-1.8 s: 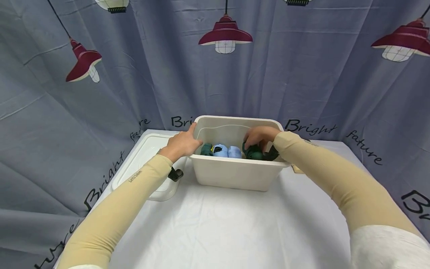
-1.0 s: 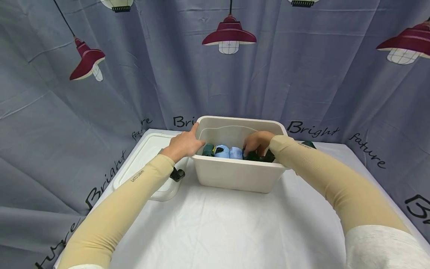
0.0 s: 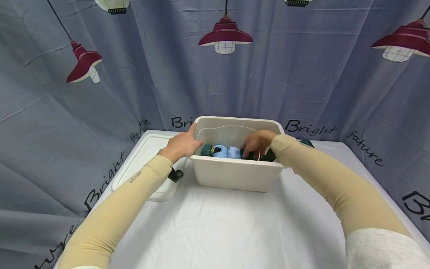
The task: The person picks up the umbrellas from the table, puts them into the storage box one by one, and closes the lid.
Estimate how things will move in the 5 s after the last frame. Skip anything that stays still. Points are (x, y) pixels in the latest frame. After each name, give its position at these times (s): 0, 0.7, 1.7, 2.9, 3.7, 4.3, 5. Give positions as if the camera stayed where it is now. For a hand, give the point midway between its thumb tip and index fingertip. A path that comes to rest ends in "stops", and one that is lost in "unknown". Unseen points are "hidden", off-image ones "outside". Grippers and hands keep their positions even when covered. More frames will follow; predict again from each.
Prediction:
dark green folded umbrella: (306, 143) (306, 143) (306, 143) (306, 143) (306, 143) (315, 157) (315, 156)
right hand: (248, 152) (251, 147) (269, 122) (300, 125) (308, 136) (314, 144) (314, 146)

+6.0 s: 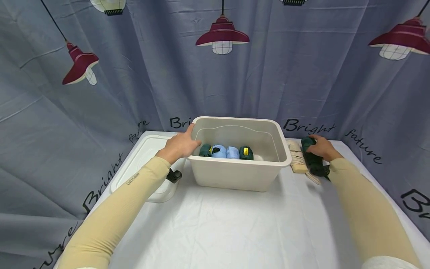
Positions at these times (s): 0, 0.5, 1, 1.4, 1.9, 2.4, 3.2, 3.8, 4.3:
dark green folded umbrella: (312, 155) (314, 151) (312, 145) (310, 141) (307, 138) (302, 134) (281, 133) (268, 140) (263, 145)
right hand: (316, 143) (318, 138) (316, 132) (314, 129) (309, 125) (302, 121) (280, 121) (264, 130) (260, 141)

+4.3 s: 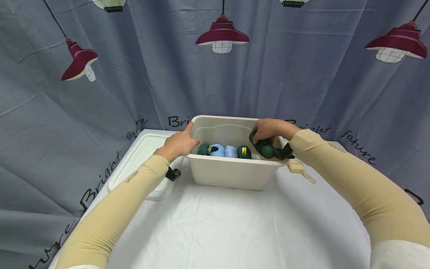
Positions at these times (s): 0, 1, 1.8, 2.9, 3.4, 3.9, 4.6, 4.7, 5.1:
dark green folded umbrella: (262, 144) (261, 152) (259, 154) stops
right hand: (258, 140) (263, 151) (260, 156) (255, 138) (266, 123) (283, 118) (296, 127) (296, 129) (296, 135)

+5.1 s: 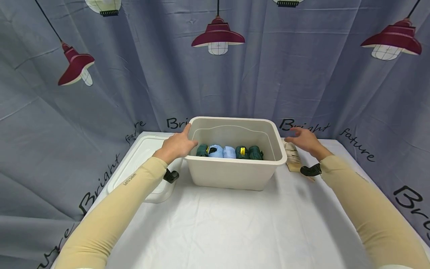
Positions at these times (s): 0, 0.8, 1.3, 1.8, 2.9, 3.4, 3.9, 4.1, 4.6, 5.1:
beige folded umbrella: (292, 155) (292, 156) (292, 156) (293, 156) (291, 154) (291, 149) (291, 141) (292, 137) (289, 131) (279, 128)
right hand: (294, 134) (293, 141) (291, 144) (290, 145) (293, 143) (293, 138) (294, 131) (295, 127) (291, 119) (280, 115)

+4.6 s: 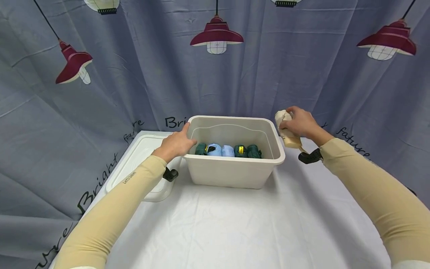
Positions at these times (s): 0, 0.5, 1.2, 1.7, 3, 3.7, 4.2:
beige folded umbrella: (288, 129) (278, 127) (254, 133) (243, 141) (234, 149) stops
right hand: (289, 118) (278, 114) (253, 121) (241, 134) (236, 148) (239, 136) (253, 133)

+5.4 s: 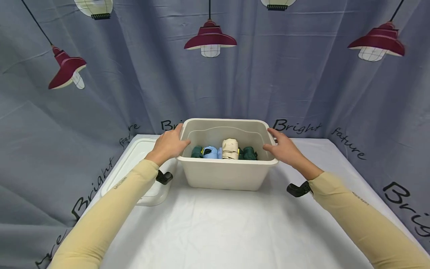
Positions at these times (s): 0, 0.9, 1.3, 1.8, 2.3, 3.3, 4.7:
white box lid with gray handle: (140, 170) (140, 170) (140, 170) (140, 170) (148, 168) (146, 153) (178, 124)
left hand: (190, 130) (157, 148) (149, 159) (150, 161) (152, 162) (148, 145) (176, 116)

